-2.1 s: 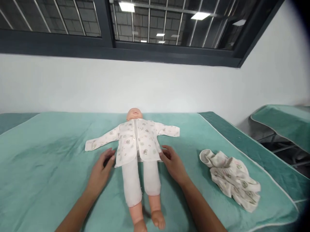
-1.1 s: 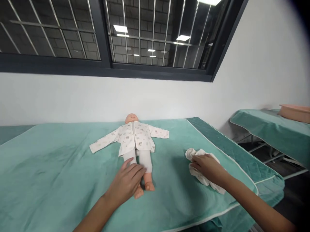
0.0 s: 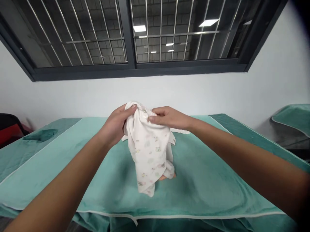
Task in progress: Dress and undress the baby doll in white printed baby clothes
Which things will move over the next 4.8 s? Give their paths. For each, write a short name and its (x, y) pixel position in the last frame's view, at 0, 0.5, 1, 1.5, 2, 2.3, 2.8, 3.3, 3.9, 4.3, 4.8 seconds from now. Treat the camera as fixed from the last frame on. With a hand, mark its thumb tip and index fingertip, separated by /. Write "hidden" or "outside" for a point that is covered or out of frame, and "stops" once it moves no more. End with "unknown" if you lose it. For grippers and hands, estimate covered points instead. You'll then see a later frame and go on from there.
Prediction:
white printed baby pants: (149, 147) (146, 153) (141, 148) (140, 142) (137, 144) (147, 165) (163, 180) (162, 168) (163, 162) (161, 155) (159, 148)
left hand: (138, 105)/(144, 108) (144, 125)/(147, 125) (138, 128)/(142, 125) (138, 128)/(142, 122) (136, 132)/(142, 125) (156, 150)/(158, 148) (176, 167)/(176, 168) (169, 158)/(171, 154) (168, 156)/(170, 148) (160, 139)/(162, 137) (162, 134)/(161, 134)
right hand: (149, 119)/(154, 122) (146, 132)/(143, 137) (145, 125)/(141, 131) (146, 123)/(142, 127) (150, 126)/(146, 130) (163, 150)/(157, 154) (177, 167)/(174, 166) (173, 155)/(176, 154) (178, 145)/(176, 146) (175, 142)/(173, 142) (168, 138)/(166, 135)

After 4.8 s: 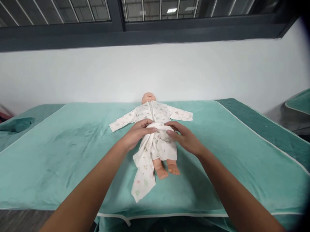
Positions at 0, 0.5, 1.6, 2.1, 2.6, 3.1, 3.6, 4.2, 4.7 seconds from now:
white printed baby pants: (154, 148) (155, 148) (153, 149) (153, 150) (161, 170) (151, 181) (154, 178) (148, 164) (146, 154)
left hand: (158, 129)/(157, 127) (158, 137)/(160, 130) (153, 137)/(156, 130) (154, 141)/(156, 135) (150, 166)/(151, 156) (137, 186)/(137, 181) (139, 176)/(142, 164) (132, 150)/(135, 147) (134, 137)/(136, 133)
right hand: (167, 133)/(164, 129) (160, 128)/(157, 130) (153, 132)/(148, 127) (152, 132)/(147, 127) (150, 159)/(155, 155) (151, 164)/(157, 159) (151, 160)/(153, 157) (149, 159)/(151, 157) (149, 148)/(152, 148)

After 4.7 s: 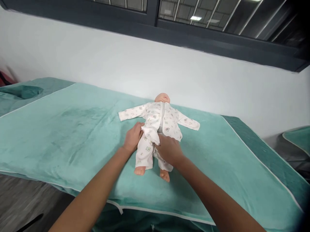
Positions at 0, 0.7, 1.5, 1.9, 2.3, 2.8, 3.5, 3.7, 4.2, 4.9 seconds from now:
baby doll: (160, 129) (160, 129) (160, 129) (160, 129) (160, 129) (160, 129) (160, 129) (160, 129) (160, 129) (157, 122)
white printed baby pants: (151, 148) (156, 150) (157, 150) (158, 152) (158, 146) (158, 143) (156, 144) (157, 145) (157, 141) (154, 143)
white printed baby shirt: (162, 118) (161, 113) (184, 119) stops
left hand: (143, 129)/(145, 126) (157, 131)/(157, 122) (145, 133)/(145, 134) (152, 137)/(153, 138) (153, 124)/(153, 123) (151, 118)/(154, 114) (152, 118)/(151, 121) (154, 118)/(155, 121) (154, 115)/(155, 115) (147, 119)/(149, 120)
right hand: (156, 143)/(158, 144) (161, 129)/(166, 126) (178, 140)/(178, 140) (168, 137)/(170, 142) (163, 128)/(167, 133) (171, 121)/(173, 122) (175, 132)/(175, 133) (174, 129)/(176, 129) (176, 119)/(177, 122) (169, 126)/(171, 127)

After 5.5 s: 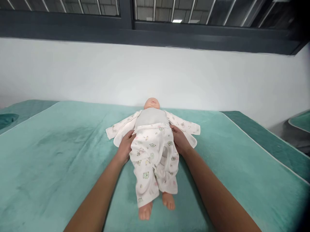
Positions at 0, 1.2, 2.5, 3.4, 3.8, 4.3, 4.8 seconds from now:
white printed baby pants: (154, 159) (156, 158) (157, 153) stops
left hand: (139, 134)/(140, 131) (150, 124)/(148, 121) (145, 118)/(145, 118) (141, 114)/(140, 117) (140, 113)/(139, 114) (138, 124)/(142, 118) (139, 129)/(140, 128)
right hand: (167, 130)/(168, 128) (168, 122)/(165, 121) (163, 115)/(162, 119) (163, 113)/(160, 116) (162, 111)/(164, 116) (168, 120)/(164, 116) (167, 127)/(164, 127)

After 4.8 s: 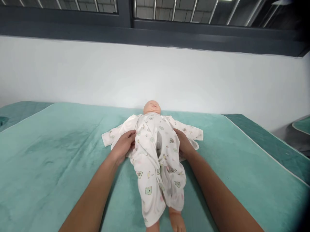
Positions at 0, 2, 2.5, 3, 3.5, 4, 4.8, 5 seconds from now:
white printed baby pants: (157, 162) (158, 167) (150, 167) (156, 168) (155, 169) (156, 167) (159, 164) (157, 163)
right hand: (168, 134)/(166, 133) (168, 135)/(163, 137) (164, 139)/(161, 139) (170, 129)/(162, 131) (165, 132)/(163, 132) (167, 131)/(166, 131) outside/(166, 219) (165, 217)/(153, 215)

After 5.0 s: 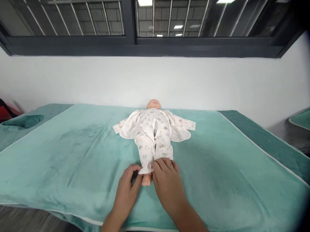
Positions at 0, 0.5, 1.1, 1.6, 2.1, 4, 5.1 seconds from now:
white printed baby pants: (154, 140) (152, 145) (154, 139) (155, 143) (155, 151) stops
left hand: (142, 172)/(143, 171) (129, 198)/(131, 194) (161, 174)/(169, 167) (158, 180)/(166, 175) (134, 167)/(138, 162) (141, 142)/(141, 144) (126, 134)/(124, 136)
right hand: (158, 170)/(150, 169) (152, 202)/(143, 201) (171, 169)/(167, 168) (177, 183)/(172, 182) (181, 166)/(181, 172) (165, 144)/(163, 144) (181, 139)/(183, 144)

